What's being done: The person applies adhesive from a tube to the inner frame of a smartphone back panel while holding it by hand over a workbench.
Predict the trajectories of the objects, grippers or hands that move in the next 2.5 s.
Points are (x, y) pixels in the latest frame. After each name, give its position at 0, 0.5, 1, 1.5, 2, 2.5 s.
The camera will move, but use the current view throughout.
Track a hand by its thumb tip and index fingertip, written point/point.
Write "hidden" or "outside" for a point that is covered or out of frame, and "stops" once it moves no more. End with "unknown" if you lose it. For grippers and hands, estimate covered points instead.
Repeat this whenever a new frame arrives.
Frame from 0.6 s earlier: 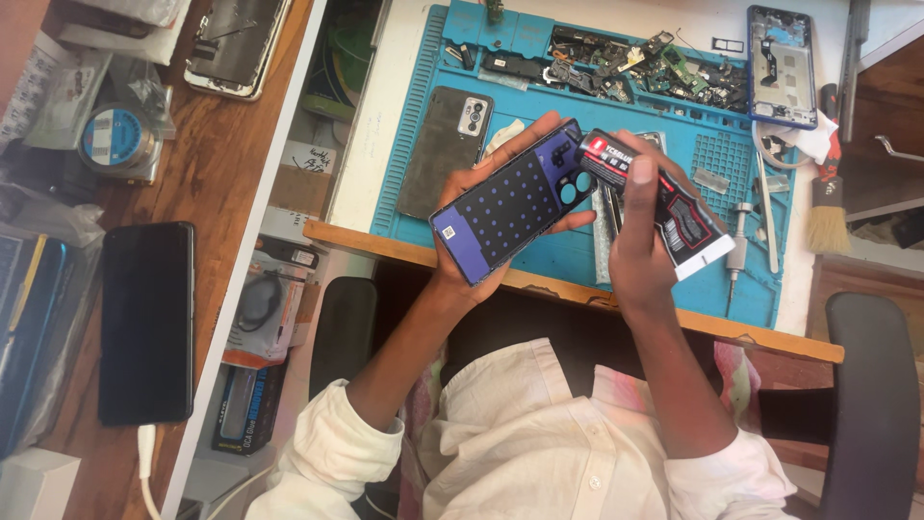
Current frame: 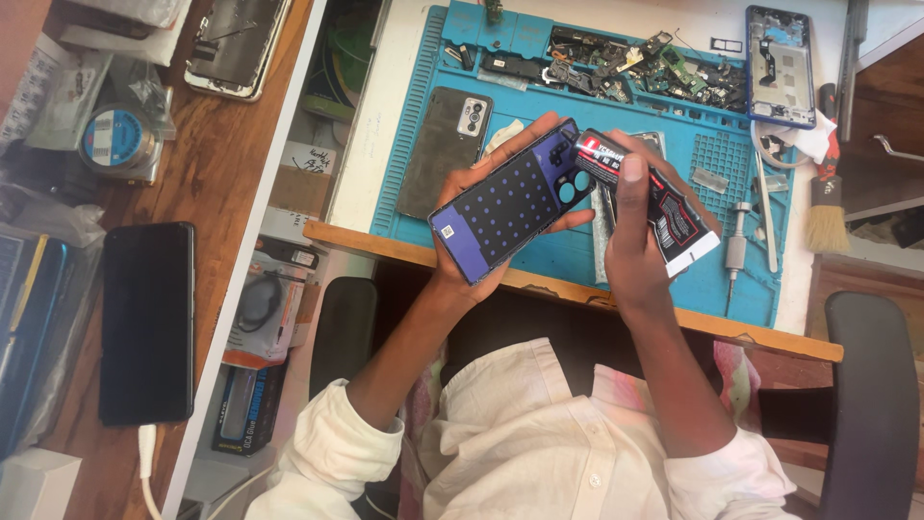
purple phone back panel: (513, 199) (511, 199) (527, 210) (529, 203) (467, 177) (512, 179)
black and red adhesive tube: (654, 199) (669, 197) (619, 188) (582, 194) (412, 208) (472, 246)
small black tube cap: hidden hidden hidden hidden (512, 206) (586, 191)
left hand: (471, 163)/(547, 120) (475, 154)/(541, 114) (551, 203)/(555, 136) (525, 206)/(552, 163) (366, 148)/(434, 188) (468, 181)/(514, 215)
right hand: (635, 164)/(618, 139) (651, 159)/(631, 139) (636, 168)/(603, 151) (623, 193)/(599, 162) (529, 202)/(525, 175) (587, 168)/(594, 148)

